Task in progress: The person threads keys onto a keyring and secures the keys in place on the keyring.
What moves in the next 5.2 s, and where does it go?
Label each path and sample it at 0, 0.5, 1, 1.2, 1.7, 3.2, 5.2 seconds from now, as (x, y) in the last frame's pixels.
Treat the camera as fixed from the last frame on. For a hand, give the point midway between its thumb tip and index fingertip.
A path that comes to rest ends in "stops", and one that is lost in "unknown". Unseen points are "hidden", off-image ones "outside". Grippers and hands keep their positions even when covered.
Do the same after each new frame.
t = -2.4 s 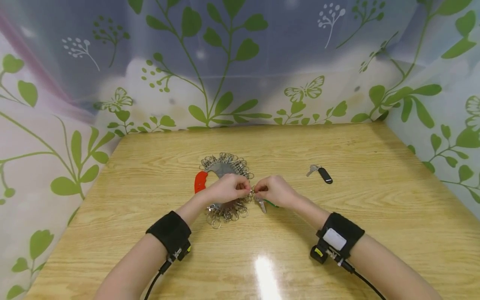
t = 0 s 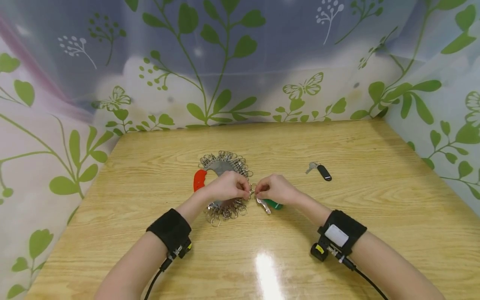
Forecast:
key with green tag: (269, 203) (268, 204) (267, 204) (267, 202) (265, 200) (265, 199) (261, 197)

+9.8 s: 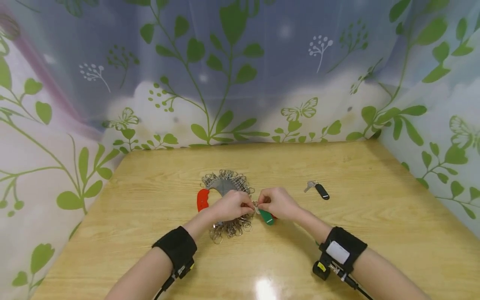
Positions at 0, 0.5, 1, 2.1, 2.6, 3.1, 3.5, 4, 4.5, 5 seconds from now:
key with green tag: (265, 216) (263, 220) (262, 223) (267, 221) (268, 223) (268, 228) (268, 228) (264, 224) stops
left hand: (254, 209) (252, 208) (253, 209) (253, 210) (252, 211) (254, 214) (251, 215) (252, 210) (252, 209) (243, 203)
right hand: (258, 204) (257, 207) (255, 210) (258, 209) (259, 212) (262, 213) (264, 216) (267, 212) (287, 186) (309, 180)

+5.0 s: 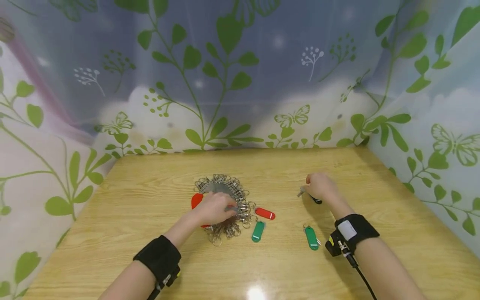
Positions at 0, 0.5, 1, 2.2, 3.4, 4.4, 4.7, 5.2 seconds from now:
key with black tag: (311, 196) (305, 193) (300, 196) (269, 223) (273, 229) (276, 229) (277, 229) (271, 234)
left hand: (237, 208) (241, 213) (247, 223) (238, 225) (237, 227) (244, 221) (242, 218) (241, 214)
right hand: (302, 184) (307, 190) (298, 184) (257, 208) (260, 214) (261, 215) (261, 215) (256, 220)

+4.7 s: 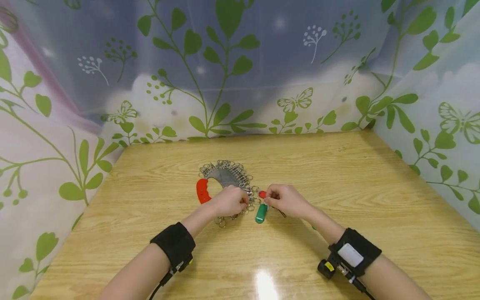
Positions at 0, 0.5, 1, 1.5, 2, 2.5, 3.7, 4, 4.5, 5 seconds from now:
key with black tag: (279, 211) (273, 216) (272, 216) (271, 215) (269, 214) (267, 210) (262, 209) stops
right hand: (264, 199) (259, 204) (257, 204) (257, 203) (254, 202) stops

